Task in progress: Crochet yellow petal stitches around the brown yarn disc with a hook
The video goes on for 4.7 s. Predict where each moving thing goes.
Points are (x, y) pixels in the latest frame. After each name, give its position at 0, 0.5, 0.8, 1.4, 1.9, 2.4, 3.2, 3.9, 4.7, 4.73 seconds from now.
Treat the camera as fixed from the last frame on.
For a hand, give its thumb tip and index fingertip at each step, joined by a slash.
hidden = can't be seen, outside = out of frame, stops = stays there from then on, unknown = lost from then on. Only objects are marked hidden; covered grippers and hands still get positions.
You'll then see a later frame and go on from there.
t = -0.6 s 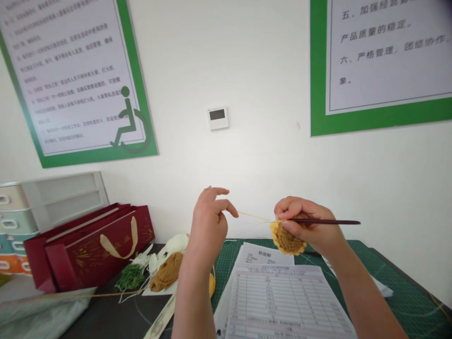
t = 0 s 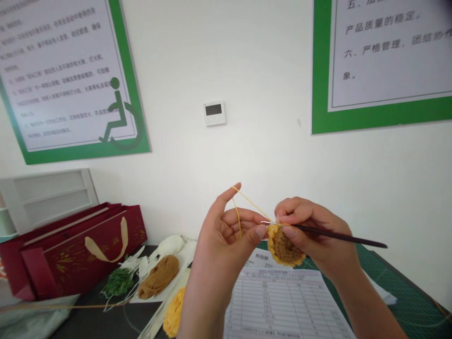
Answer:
brown crochet disc with yellow petals: (285, 246) (282, 253) (281, 254) (278, 260) (283, 269) (293, 278) (297, 270) (273, 244) (255, 242) (256, 242)
dark-handled crochet hook: (328, 234) (327, 242) (324, 239) (329, 258) (333, 250) (340, 228) (308, 219) (285, 218) (279, 212) (280, 212)
yellow yarn strand: (242, 194) (236, 194) (233, 194) (236, 193) (248, 200) (250, 200) (240, 196) (231, 195) (222, 194) (223, 194)
left hand: (269, 224)/(240, 187) (276, 229)/(235, 184) (276, 225)/(228, 182) (282, 231)/(236, 183) (289, 242)/(254, 188) (292, 251)/(258, 188) (275, 231)/(241, 187) (258, 219)/(232, 186) (252, 217)/(225, 183) (252, 217)/(225, 183)
right hand: (282, 227)/(286, 228) (280, 232)/(283, 233) (282, 234)/(281, 232) (284, 243)/(285, 242) (298, 249)/(295, 246) (330, 238)/(317, 241) (292, 220)/(285, 227) (292, 209)/(266, 223) (268, 235)/(267, 236) (268, 235)/(266, 235)

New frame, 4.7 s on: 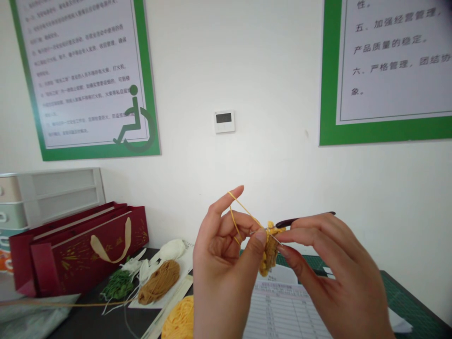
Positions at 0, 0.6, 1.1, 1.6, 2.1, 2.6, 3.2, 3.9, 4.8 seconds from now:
brown crochet disc with yellow petals: (268, 250) (279, 264) (297, 304) (306, 316) (287, 295) (288, 286) (298, 291) (292, 300) (286, 273)
dark-handled crochet hook: (295, 221) (303, 216) (357, 296) (344, 319) (347, 292) (341, 269) (310, 238) (300, 237) (319, 244)
yellow yarn strand: (237, 201) (240, 202) (264, 211) (283, 223) (253, 208) (250, 204) (241, 205) (240, 205) (244, 205)
left hand: (266, 225)/(239, 189) (269, 229)/(243, 190) (301, 262)/(276, 203) (311, 277)/(297, 217) (283, 250)/(261, 200) (285, 239)/(254, 194) (282, 251)/(241, 193) (282, 258)/(241, 189) (282, 245)/(247, 190)
right hand: (280, 244)/(279, 244) (282, 244)/(276, 243) (295, 255)/(298, 271) (304, 285)/(297, 266) (282, 249)/(277, 244) (287, 251)/(290, 249) (292, 241)/(285, 250) (298, 245)/(290, 258) (286, 237)/(285, 243)

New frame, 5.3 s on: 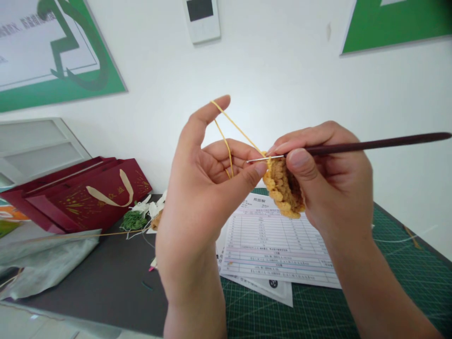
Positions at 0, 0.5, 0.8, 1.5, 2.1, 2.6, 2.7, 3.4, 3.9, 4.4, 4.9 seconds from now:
brown crochet disc with yellow petals: (284, 187) (272, 182) (290, 192) (291, 191) (290, 193) (279, 193) (279, 194) (285, 197) (282, 202) (278, 206) (281, 198)
dark-handled crochet hook: (350, 147) (325, 223) (368, 173) (347, 152) (353, 152) (369, 159) (370, 160) (382, 160) (360, 145) (402, 140) hidden
yellow yarn strand: (224, 114) (223, 125) (238, 132) (230, 122) (228, 119) (230, 127) (230, 128) (229, 124) (226, 122) (229, 126) (231, 128)
left hand: (276, 168)/(230, 103) (279, 157)/(227, 120) (284, 171)/(246, 124) (286, 160)/(239, 109) (284, 176)/(238, 111) (270, 175)/(239, 117) (274, 176)/(239, 119) (283, 162)/(241, 115) (289, 159)/(240, 112) (279, 166)/(244, 117) (276, 166)/(243, 118)
right hand: (283, 154)/(284, 159) (282, 178)/(283, 169) (301, 167)/(310, 163) (302, 157)/(303, 155) (301, 162)/(299, 159) (287, 169)/(287, 161) (286, 169)/(288, 161) (298, 170)/(295, 165) (320, 159)/(312, 159) (345, 161)/(328, 162) (335, 190)/(316, 180)

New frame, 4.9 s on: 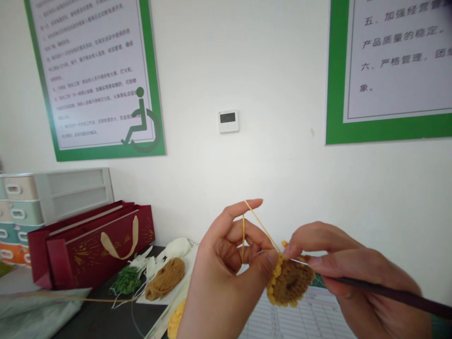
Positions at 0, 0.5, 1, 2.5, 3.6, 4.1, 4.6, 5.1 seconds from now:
brown crochet disc with yellow petals: (290, 281) (289, 271) (291, 272) (300, 293) (307, 267) (299, 299) (301, 299) (295, 280)
dark-handled crochet hook: (371, 288) (339, 304) (336, 288) (370, 248) (331, 284) (385, 265) (341, 239) (359, 273)
yellow yarn strand: (252, 211) (251, 209) (256, 212) (258, 211) (274, 217) (270, 221) (270, 225) (268, 220)
left hand: (285, 248)/(260, 203) (289, 246)/(256, 200) (298, 243)/(261, 201) (303, 246)/(271, 204) (318, 257)/(285, 216) (305, 260)/(282, 214) (294, 247)/(283, 222) (299, 256)/(282, 217)
right hand: (327, 281)/(311, 272) (313, 271)/(299, 278) (300, 265)/(306, 273) (342, 239)/(332, 254) (314, 265)/(322, 268) (350, 263)/(347, 263) (336, 242)/(328, 260) (300, 256)/(307, 259)

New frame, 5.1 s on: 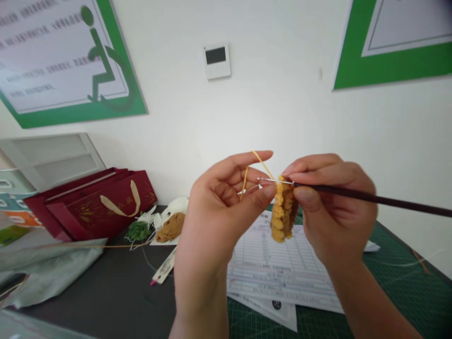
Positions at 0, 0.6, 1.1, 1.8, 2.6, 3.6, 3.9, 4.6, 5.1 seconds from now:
brown crochet disc with yellow petals: (284, 210) (281, 210) (280, 208) (276, 206) (281, 208) (269, 207) (276, 209) (282, 204) (276, 210)
dark-handled crochet hook: (353, 194) (331, 194) (330, 197) (339, 231) (340, 196) (322, 214) (327, 210) (321, 215) (308, 219)
yellow yarn strand: (259, 159) (258, 161) (256, 160) (261, 159) (250, 155) (246, 148) (248, 149) (252, 146) (254, 152)
left hand: (290, 190)/(275, 155) (285, 188)/(271, 158) (286, 191)/(270, 156) (294, 186)/(274, 156) (286, 181)/(262, 148) (286, 175)/(259, 142) (289, 175)/(261, 143) (295, 176)/(267, 142) (287, 175)/(266, 147)
right hand: (290, 190)/(298, 189) (288, 185)/(284, 188) (290, 185)/(286, 194) (283, 193)/(285, 197) (287, 189)/(295, 177) (283, 193)/(285, 186) (284, 194)/(289, 184) (284, 201)/(294, 175) (278, 205)/(290, 205)

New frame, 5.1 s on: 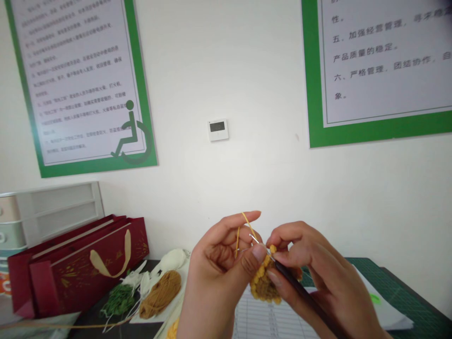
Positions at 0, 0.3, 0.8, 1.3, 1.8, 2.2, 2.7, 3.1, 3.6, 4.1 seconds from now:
brown crochet disc with yellow petals: (269, 281) (274, 302) (283, 312) (272, 317) (276, 320) (266, 312) (253, 301) (252, 303) (258, 300) (267, 298)
dark-handled crochet hook: (300, 291) (294, 296) (299, 302) (297, 307) (297, 314) (291, 303) (288, 289) (285, 283) (289, 275) (287, 272)
yellow yarn strand: (247, 221) (244, 225) (255, 235) (259, 239) (259, 245) (246, 239) (240, 234) (245, 235) (261, 244) (272, 243)
left hand: (274, 246)/(257, 216) (265, 245)/(257, 223) (277, 263)/(269, 238) (282, 270)/(276, 249) (281, 283)/(271, 257) (273, 266)/(260, 249) (263, 251)/(252, 243) (267, 252)/(261, 245) (274, 258)/(278, 260) (277, 260)/(282, 246)
right hand: (273, 272)/(282, 275) (279, 276)/(269, 256) (286, 265)/(286, 276) (284, 276)/(289, 283) (273, 275)/(272, 274) (282, 262)/(273, 284) (278, 294)/(269, 272) (262, 281)/(263, 275) (266, 273)/(266, 277) (282, 280)/(268, 283)

